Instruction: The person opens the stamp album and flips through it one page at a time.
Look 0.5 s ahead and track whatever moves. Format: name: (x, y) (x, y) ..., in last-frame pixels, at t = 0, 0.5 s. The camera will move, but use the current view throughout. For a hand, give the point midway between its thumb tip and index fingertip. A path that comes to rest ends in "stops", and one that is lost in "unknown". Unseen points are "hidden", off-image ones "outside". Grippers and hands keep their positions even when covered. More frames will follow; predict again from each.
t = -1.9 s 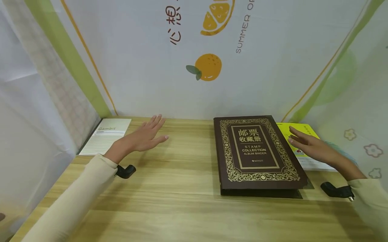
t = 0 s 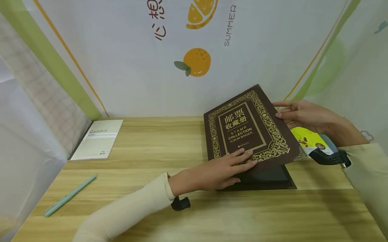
left hand: (249, 173) (277, 158)
right hand: (275, 108) (269, 102)

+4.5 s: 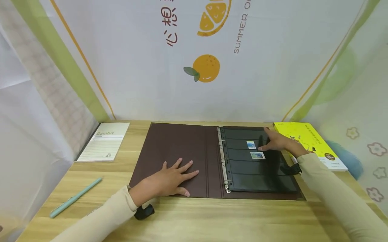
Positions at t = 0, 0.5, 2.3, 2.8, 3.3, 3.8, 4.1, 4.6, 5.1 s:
black stamp page with two landscape stamps: (255, 159) (254, 158) hidden (251, 140) (248, 139) (240, 131) (234, 129) (200, 142) (193, 155)

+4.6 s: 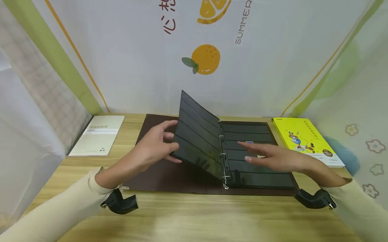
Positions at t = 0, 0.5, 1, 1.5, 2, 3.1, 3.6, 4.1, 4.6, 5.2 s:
black stamp page with two landscape stamps: (198, 138) (191, 151) stops
black stamp page with blue and green stamps: (253, 155) (253, 155) (253, 155) (253, 155) (253, 155) (254, 155) (256, 153) (257, 150) (256, 140) (249, 137)
left hand: (179, 135) (162, 162) (163, 166) (183, 168) (199, 173) unknown
right hand: (243, 152) (255, 172) (255, 175) (260, 141) (260, 131) (266, 126) (279, 138) (287, 141) (284, 121) (273, 119)

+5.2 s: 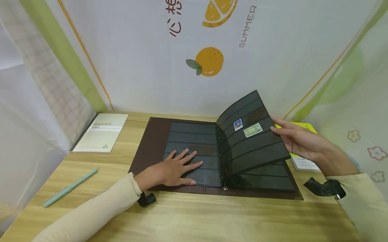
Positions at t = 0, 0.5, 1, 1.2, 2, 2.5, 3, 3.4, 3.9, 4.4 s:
black stamp page with blue and green stamps: (250, 139) (249, 131) (239, 124) (228, 133) (198, 151) stops
black stamp page with pale blue and brown stamps: (266, 177) (266, 177) (266, 177) (266, 177) (266, 177) (266, 177) (266, 177) (266, 177) (255, 156) (255, 155)
left hand: (198, 174) (262, 144) (251, 139) (219, 137) (160, 166) (163, 175) (201, 172) (200, 173) unknown
right hand: (274, 121) (265, 117) (253, 119) (254, 131) (253, 176) (254, 177) (258, 136) (264, 134) (264, 132) (266, 128)

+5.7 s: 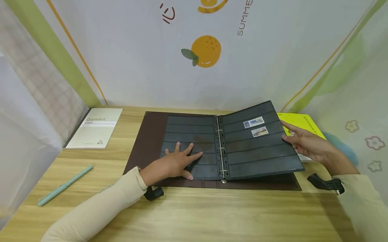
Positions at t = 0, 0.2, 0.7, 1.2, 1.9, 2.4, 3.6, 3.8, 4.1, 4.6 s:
black stamp page with pale blue and brown stamps: (256, 143) (256, 138) (253, 132) (247, 130) (229, 132) (199, 137) (192, 150) stops
right hand: (283, 128) (283, 120) (278, 111) (267, 103) (236, 103) (234, 133) (254, 162) (262, 132) (261, 121) (258, 122)

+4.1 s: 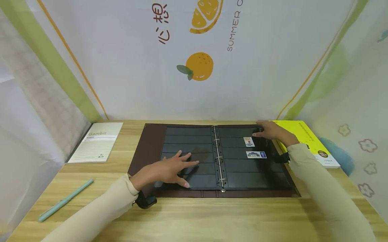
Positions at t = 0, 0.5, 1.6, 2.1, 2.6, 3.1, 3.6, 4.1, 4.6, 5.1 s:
black stamp page with cream and blue-white stamps: (250, 157) (250, 157) (248, 154) (250, 152) (249, 142) (239, 136) (234, 136) (222, 128) (209, 130) (186, 150)
right hand: (256, 128) (254, 130) (265, 130) (280, 145) (279, 130) (267, 116) (258, 115) (245, 111) (230, 117) (250, 154)

